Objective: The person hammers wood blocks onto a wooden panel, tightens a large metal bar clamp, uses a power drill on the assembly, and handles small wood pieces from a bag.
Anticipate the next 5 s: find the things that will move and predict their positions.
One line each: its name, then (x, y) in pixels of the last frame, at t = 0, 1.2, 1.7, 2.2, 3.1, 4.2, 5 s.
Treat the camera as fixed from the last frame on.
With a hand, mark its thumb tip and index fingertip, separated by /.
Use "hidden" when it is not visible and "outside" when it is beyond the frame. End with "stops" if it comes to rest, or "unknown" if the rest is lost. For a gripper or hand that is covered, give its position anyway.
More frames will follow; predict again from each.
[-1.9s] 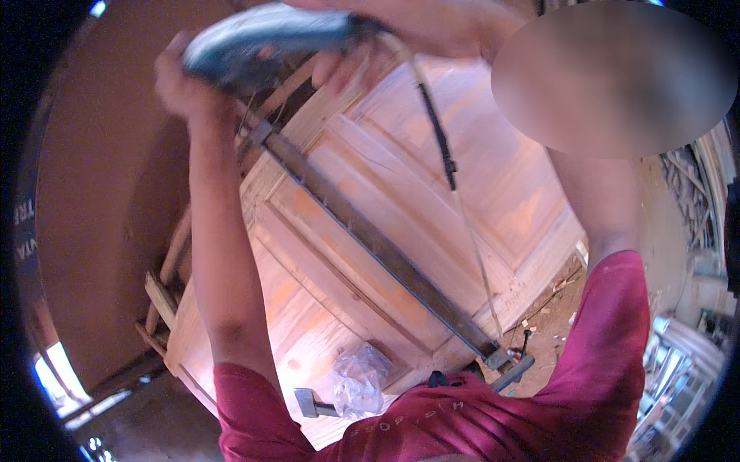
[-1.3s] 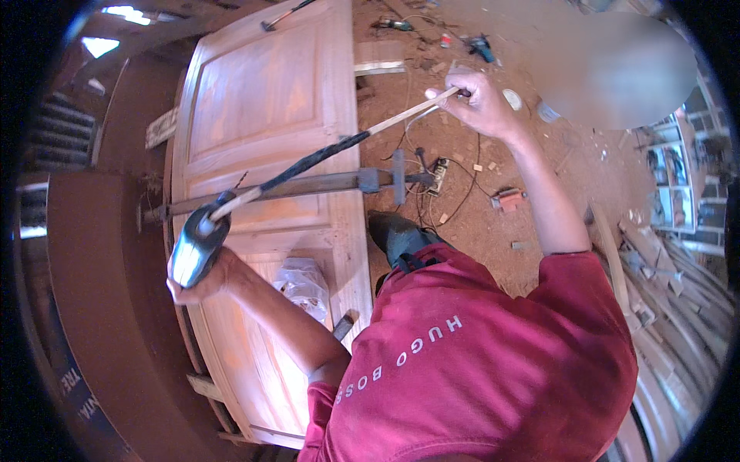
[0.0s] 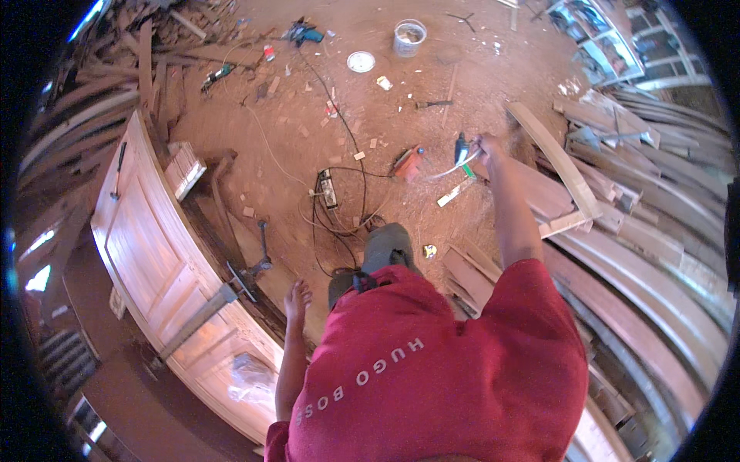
blue corded power drill: (461, 150) (328, 258) stops
bunch of small wooden pegs: hidden hidden hidden (261, 371) (262, 414) (248, 384) (236, 325)
left hand: (297, 283)/(302, 279) (260, 395)/(258, 390) (257, 373)/(255, 370) (264, 373)/(261, 370) (265, 420)/(266, 413) (245, 386)/(246, 371) (243, 315)/(234, 303)
right hand: (477, 132)/(475, 131) (326, 212)/(322, 210) (279, 256)/(277, 254) (271, 286)/(270, 284) (242, 372)/(242, 368) (243, 387)/(244, 381) (226, 299)/(244, 287)

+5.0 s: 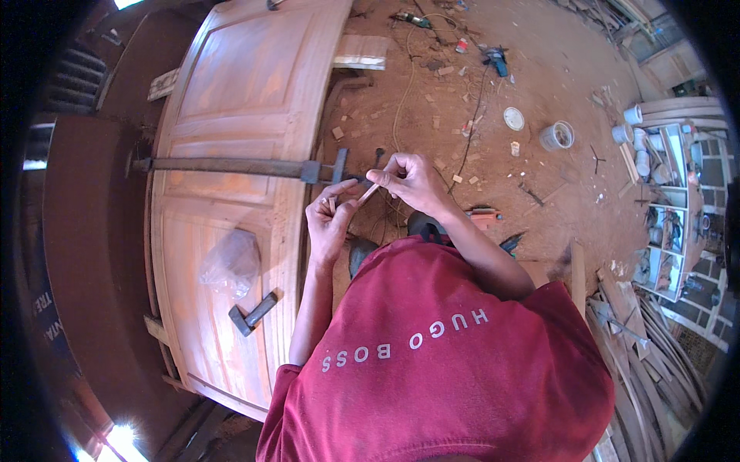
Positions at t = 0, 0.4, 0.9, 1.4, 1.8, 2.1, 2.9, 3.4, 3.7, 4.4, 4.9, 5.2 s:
claw hammer with orange and black handle: (275, 3) (275, 3) (275, 3) (275, 3) (275, 3) (275, 3) (275, 3) (275, 3) (275, 3) (275, 3) outside outside
bunch of small wooden pegs: (332, 206) (399, 183) (227, 307) (233, 286) (237, 272) (230, 282) (268, 240) (410, 87) (379, 58) (358, 99) (353, 108) (293, 140)
left hand: (351, 204)/(353, 186) (418, 172)/(422, 174) (224, 294)/(221, 294) (236, 271)/(231, 268) (253, 276)/(249, 278) (237, 275)/(235, 277) (261, 232)/(258, 229) (424, 82)/(418, 85) (389, 54)/(383, 58) (361, 92)/(358, 97) (350, 100)/(353, 106) (290, 131)/(290, 136)
right hand: (370, 176)/(386, 184) (477, 125)/(458, 149) (451, 140)/(449, 155) (376, 129)/(379, 141) (371, 137)/(375, 149) (369, 131)/(373, 143) (475, 73)/(477, 83) (480, 57)/(482, 67) (431, 23)/(431, 28) outside (305, 2)/(308, 1) outside

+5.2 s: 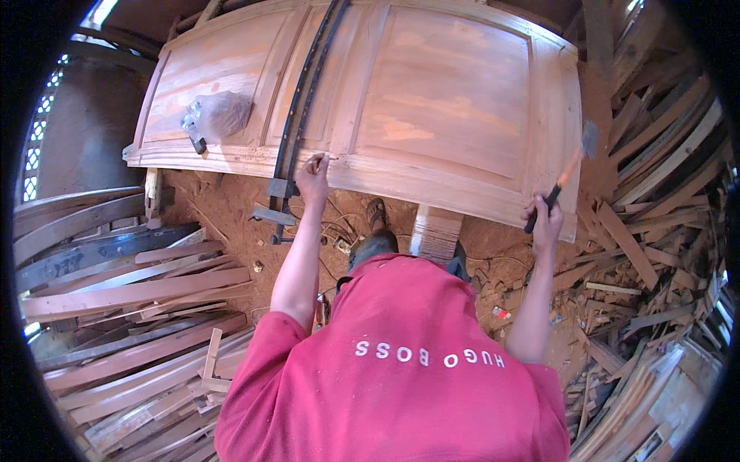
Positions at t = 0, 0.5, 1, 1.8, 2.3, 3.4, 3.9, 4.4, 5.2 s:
claw hammer with orange and black handle: (564, 179) (429, 193) (352, 171) (369, 177) (366, 169) (364, 169) (367, 165) (372, 135) (250, 132)
bunch of small wooden pegs: (316, 163) (328, 161) (336, 164) (336, 216) (329, 226) (318, 251) (276, 195) (243, 156) (253, 154)
left hand: (326, 158)/(324, 157) (337, 155)/(337, 153) (344, 162)/(343, 154) (345, 220)/(342, 224) (339, 231)/(335, 235) (314, 246)/(324, 250) (268, 180)/(272, 174) (246, 149)/(248, 151) (257, 149)/(253, 145)
right hand: (540, 196)/(537, 199) (425, 234)/(422, 228) (365, 204)/(372, 192) (385, 201)/(395, 204) (379, 198)/(387, 199) (374, 196)/(383, 191) (389, 191)/(399, 189) (377, 164)/(388, 170) (273, 141)/(284, 134)

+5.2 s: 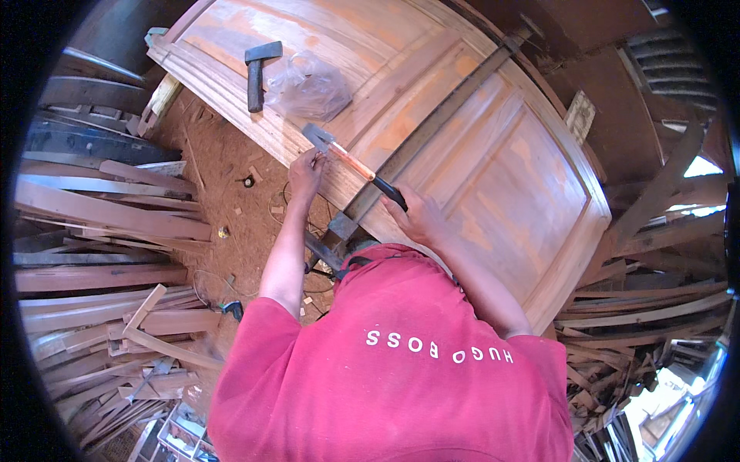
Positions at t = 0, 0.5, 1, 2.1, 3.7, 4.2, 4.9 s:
claw hammer with orange and black handle: (358, 167) (359, 147) (403, 149) (358, 167) (492, 73) (484, 38) (513, 18)
bunch of small wooden pegs: (314, 161) (311, 165) (279, 191) (270, 186) (456, 32) (425, 60) (412, 59)
left hand: (323, 159)/(320, 150) (318, 164)/(313, 156) (282, 181)/(286, 182) (273, 180)/(278, 179) (464, 33)/(458, 30) (430, 61)/(428, 56) (413, 60)/(414, 54)
right hand: (384, 201)/(394, 195) (382, 183)/(393, 179) (394, 187)/(401, 184) (386, 198)/(396, 192) (492, 99)/(493, 102) (477, 59)/(484, 62) (485, 31)/(489, 35)

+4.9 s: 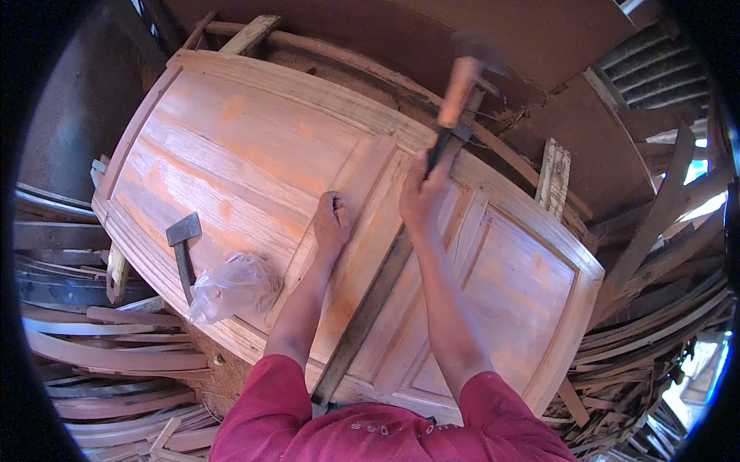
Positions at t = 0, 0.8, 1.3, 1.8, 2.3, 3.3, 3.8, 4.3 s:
claw hammer with orange and black handle: (451, 112) (427, 120) (446, 193) (497, 322) (494, 320) (540, 208) (568, 215) (586, 226)
bunch of small wooden pegs: (336, 204) (329, 203) (328, 197) (485, 188) (476, 181) hidden hidden hidden
left hand: (338, 206)/(337, 195) (331, 205)/(330, 198) (330, 199)/(327, 191) (487, 192)/(488, 187) (484, 179)/(477, 174) (467, 252)/(462, 224) stops
right hand: (414, 155)/(422, 152) (398, 164)/(408, 166) (423, 230)/(427, 228) (478, 349)/(472, 354) (479, 345)/(476, 347) (526, 241)/(524, 243) (539, 243)/(533, 245) (545, 242)/(537, 241)

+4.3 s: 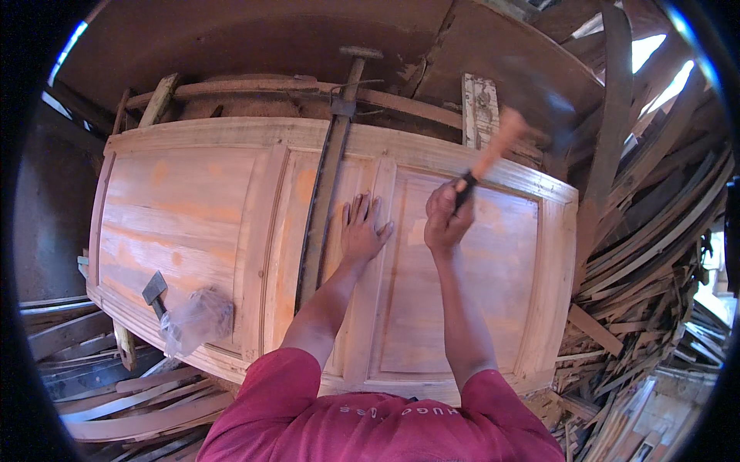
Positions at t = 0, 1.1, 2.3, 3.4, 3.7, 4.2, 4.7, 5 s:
claw hammer with orange and black handle: (491, 152) (410, 180) (436, 354) (434, 354) (438, 355) (434, 379) stops
long metal bar clamp: (319, 217) (319, 217) (319, 217) (303, 281) (305, 302) (305, 300) (343, 299) (342, 306)
left hand: (391, 226)/(377, 198) (397, 225)/(384, 199) (178, 377)/(182, 362) (308, 422)/(326, 420) (267, 438)/(280, 430) (297, 450)/(292, 451) (263, 409)/(260, 406) (267, 397)/(266, 389)
right hand: (441, 189)/(438, 191) (412, 214)/(420, 217) (435, 371)/(450, 361) (432, 363)/(448, 354) (436, 363)/(451, 354) (355, 410)/(354, 405) (323, 420)/(325, 410) (290, 424)/(292, 422)

